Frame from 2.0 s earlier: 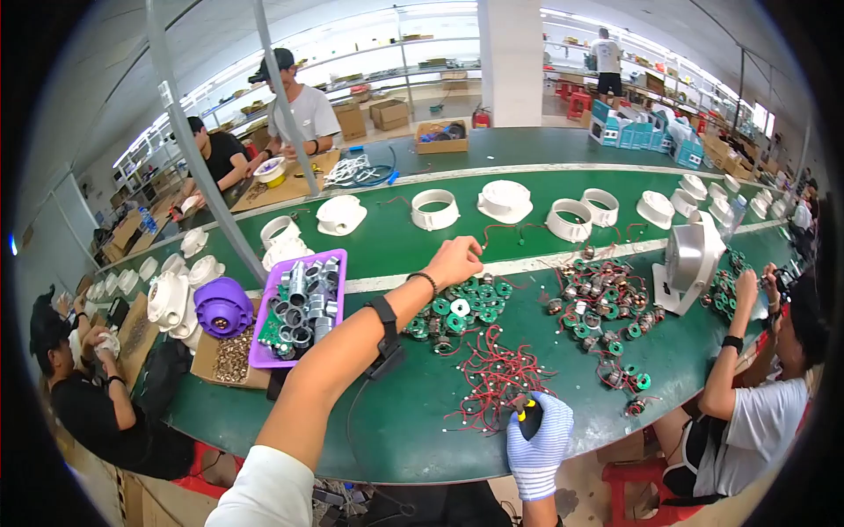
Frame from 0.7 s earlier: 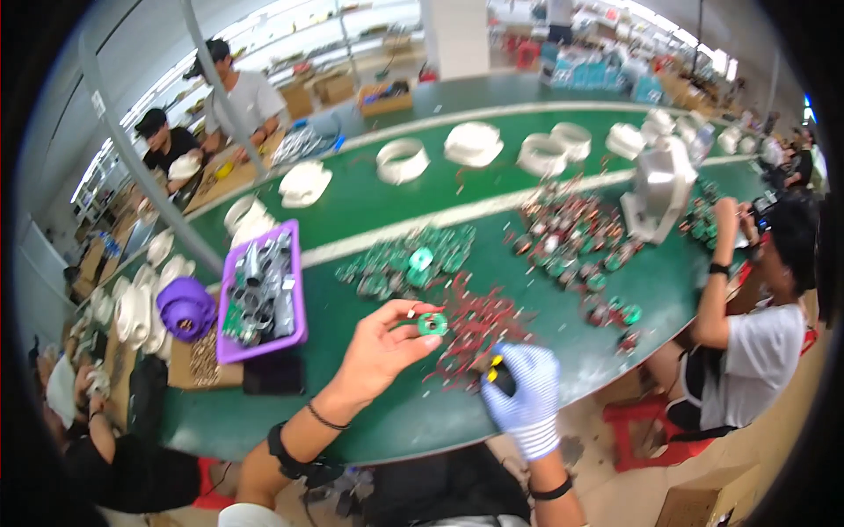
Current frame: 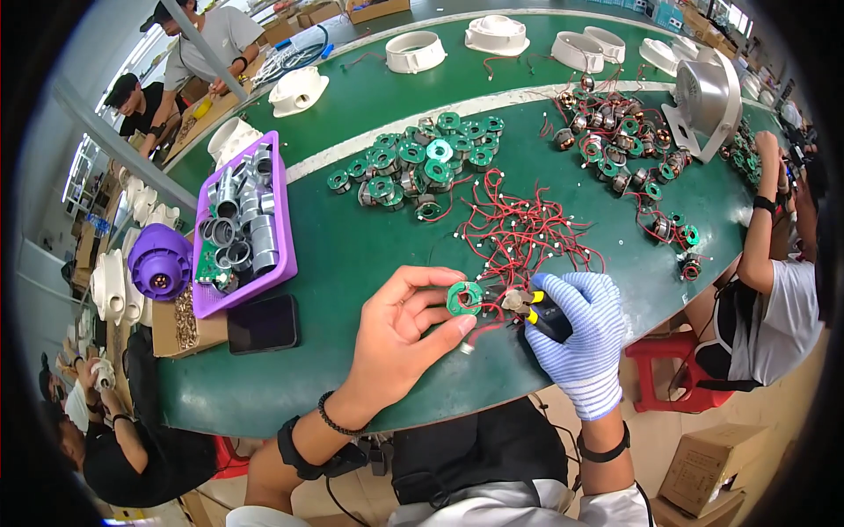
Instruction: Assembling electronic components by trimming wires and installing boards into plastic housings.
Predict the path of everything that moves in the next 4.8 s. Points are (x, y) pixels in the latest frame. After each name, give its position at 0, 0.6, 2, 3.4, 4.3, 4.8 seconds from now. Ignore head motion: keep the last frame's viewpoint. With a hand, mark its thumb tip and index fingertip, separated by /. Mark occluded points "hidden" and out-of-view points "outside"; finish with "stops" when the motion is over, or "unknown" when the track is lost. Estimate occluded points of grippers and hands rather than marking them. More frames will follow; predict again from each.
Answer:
black and yellow wire cutters: (538, 312) (536, 315) (518, 325) (535, 309) (610, 201) (581, 265)
motor coil with round green board: (464, 299) (467, 307) (454, 299) (453, 294) (391, 251) (365, 167)
left hand: (468, 325)/(455, 277) (466, 333)/(463, 285) (463, 307)/(462, 279) (451, 285)/(463, 270) (411, 260)/(402, 228) (368, 166)/(356, 151)
right hand: (536, 321)/(542, 279) (536, 321)/(541, 283) (522, 337)/(523, 297) (537, 320)/(543, 277) (634, 216)/(632, 190) (573, 282)/(589, 239)

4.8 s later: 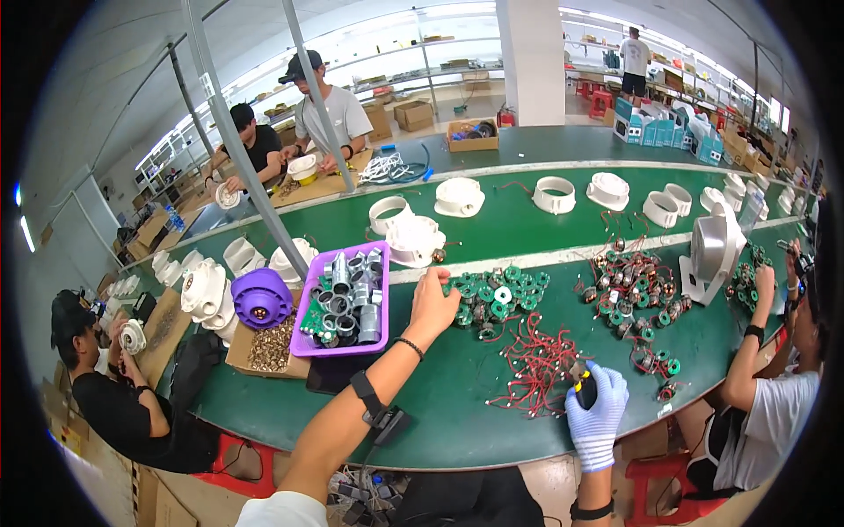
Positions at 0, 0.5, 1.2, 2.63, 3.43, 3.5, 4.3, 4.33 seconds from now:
black and yellow wire cutters: (583, 383) (570, 388) (532, 404) stops
motor coil with round green board: (438, 254) (457, 299) (492, 380) stops
left hand: (451, 287)/(444, 273) (442, 257)/(440, 245) (484, 399)/(488, 370) (477, 382)/(488, 369) stops
right hand: (575, 395)/(592, 366) (563, 403)/(581, 371) (533, 410)/(537, 381) (529, 418)/(535, 385) stops

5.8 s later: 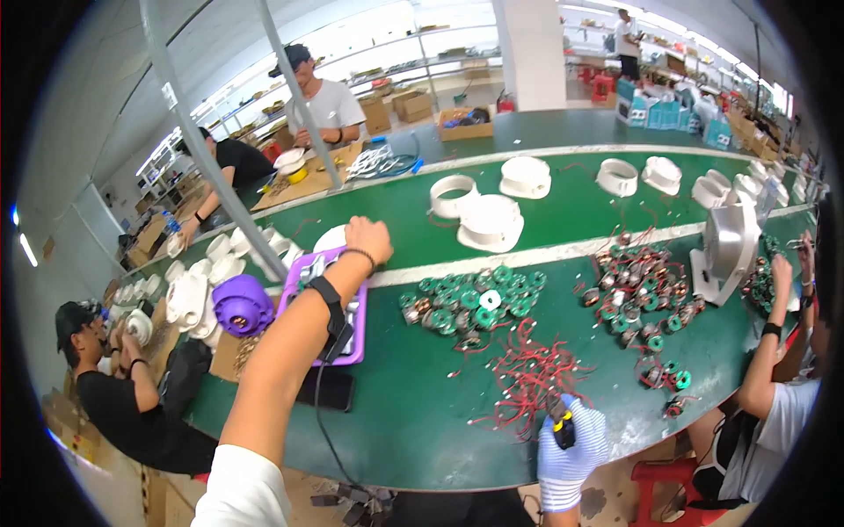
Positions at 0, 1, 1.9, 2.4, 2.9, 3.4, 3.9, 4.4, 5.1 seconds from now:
black and yellow wire cutters: (562, 423) (527, 416) (548, 413) (540, 418) (508, 423) (509, 424) (509, 425) (509, 428) (544, 412)
motor coil with round green board: hidden (424, 277) (493, 420) (416, 384) (460, 409) (459, 411) (458, 412) (461, 414) (409, 353)
left hand: (360, 242)/(352, 234) (413, 285)/(407, 270) (489, 436)/(490, 407) (424, 401)/(419, 372) (466, 422)/(457, 392) (464, 427)/(455, 397) (463, 428)/(455, 397) (467, 429)/(459, 401) (415, 363)/(406, 339)
right hand: (538, 425)/(554, 399) (517, 419)/(530, 399) (539, 414)/(555, 394) (530, 423)/(541, 397) (505, 434)/(516, 400) (501, 438)/(512, 402) (500, 438)/(511, 404) (501, 439)/(511, 408) (534, 420)/(551, 385)

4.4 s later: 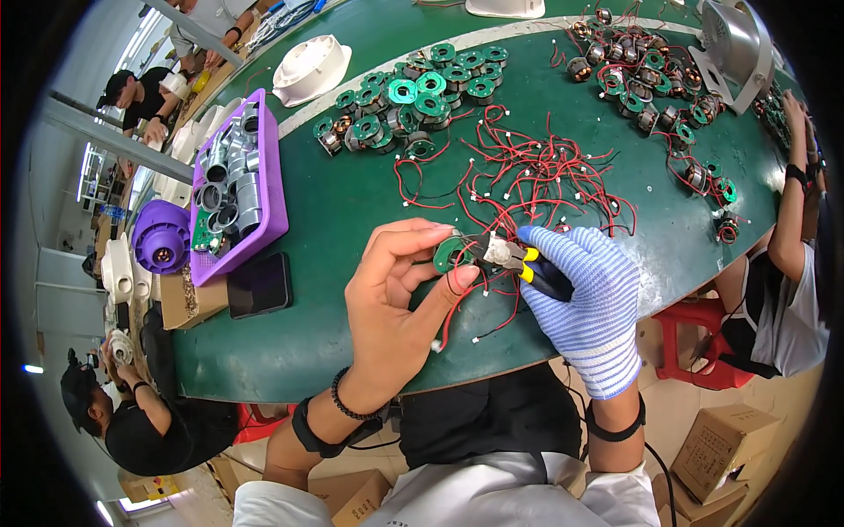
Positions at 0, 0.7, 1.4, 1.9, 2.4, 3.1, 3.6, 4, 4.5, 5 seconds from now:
black and yellow wire cutters: (533, 267) (580, 236) (590, 237) (655, 241) (672, 223) (641, 186) (632, 187) (651, 204) stops
motor coil with round green board: (454, 256) (360, 181) hidden hidden hidden hidden hidden hidden hidden hidden
bunch of red wires: (539, 175) (539, 175) (539, 175) (539, 175) (591, 158) (574, 195) (416, 231) (427, 241) (501, 250) (529, 205)
left hand: (468, 278)/(445, 233) (372, 193)/(353, 164) (436, 229)/(406, 177) (514, 323)/(480, 193) (570, 237)/(570, 112) (544, 203)/(555, 173) (418, 236)/(420, 205) (418, 249)/(420, 222) (499, 240)/(504, 200) (527, 215)/(525, 166)
right hand: (523, 287)/(529, 235) (566, 251)/(586, 192) (567, 245)/(586, 195) (617, 237)/(639, 205) (656, 236)/(681, 201) (616, 199)/(640, 158) (621, 199)/(640, 174) (674, 257)/(709, 227) (513, 168)/(484, 149) (548, 155)/(496, 134)

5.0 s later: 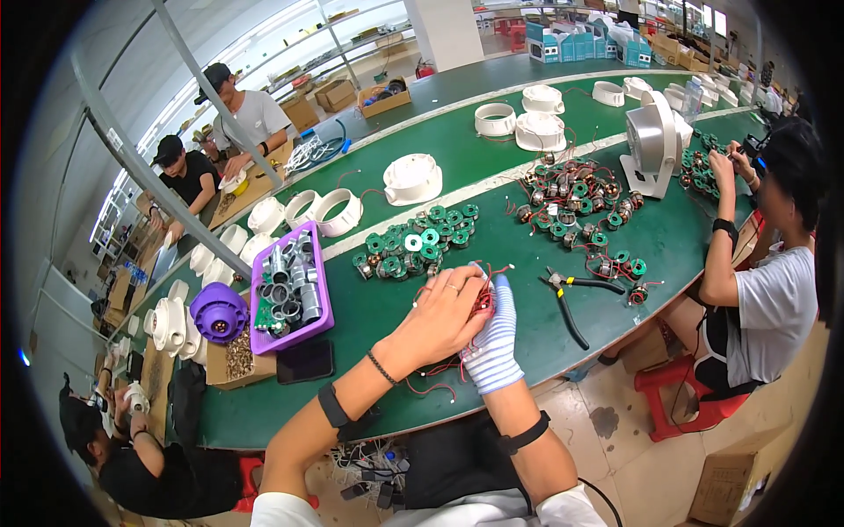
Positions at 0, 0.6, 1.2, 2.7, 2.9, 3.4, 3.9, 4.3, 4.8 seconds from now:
bunch of red wires: (477, 306) (409, 298) (392, 350) (369, 335) (402, 349) (376, 347) (370, 347) (395, 339) (349, 335)
left hand: (486, 314)/(482, 286) (413, 299)/(408, 268) (392, 356)/(397, 331) (372, 304)/(372, 313) (413, 323)/(410, 332) (393, 319)/(391, 324) (384, 316)/(383, 320) (411, 323)/(403, 333) (342, 318)/(343, 326)
right hand: (500, 277)/(468, 268) (514, 289)/(483, 277) (458, 379)/(460, 348) (640, 438)/(640, 438) (625, 446)/(616, 450) (668, 456)/(665, 455) (737, 442)/(732, 432) (625, 446)/(631, 447) (550, 459)/(552, 455)

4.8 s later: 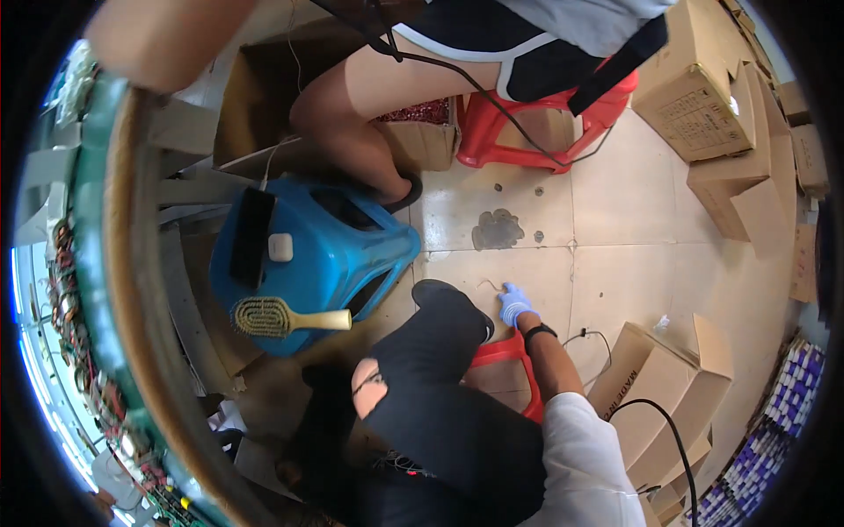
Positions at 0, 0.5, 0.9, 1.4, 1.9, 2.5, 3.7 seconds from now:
right hand: (502, 308)/(498, 299) (501, 268)/(504, 260) outside outside outside outside outside

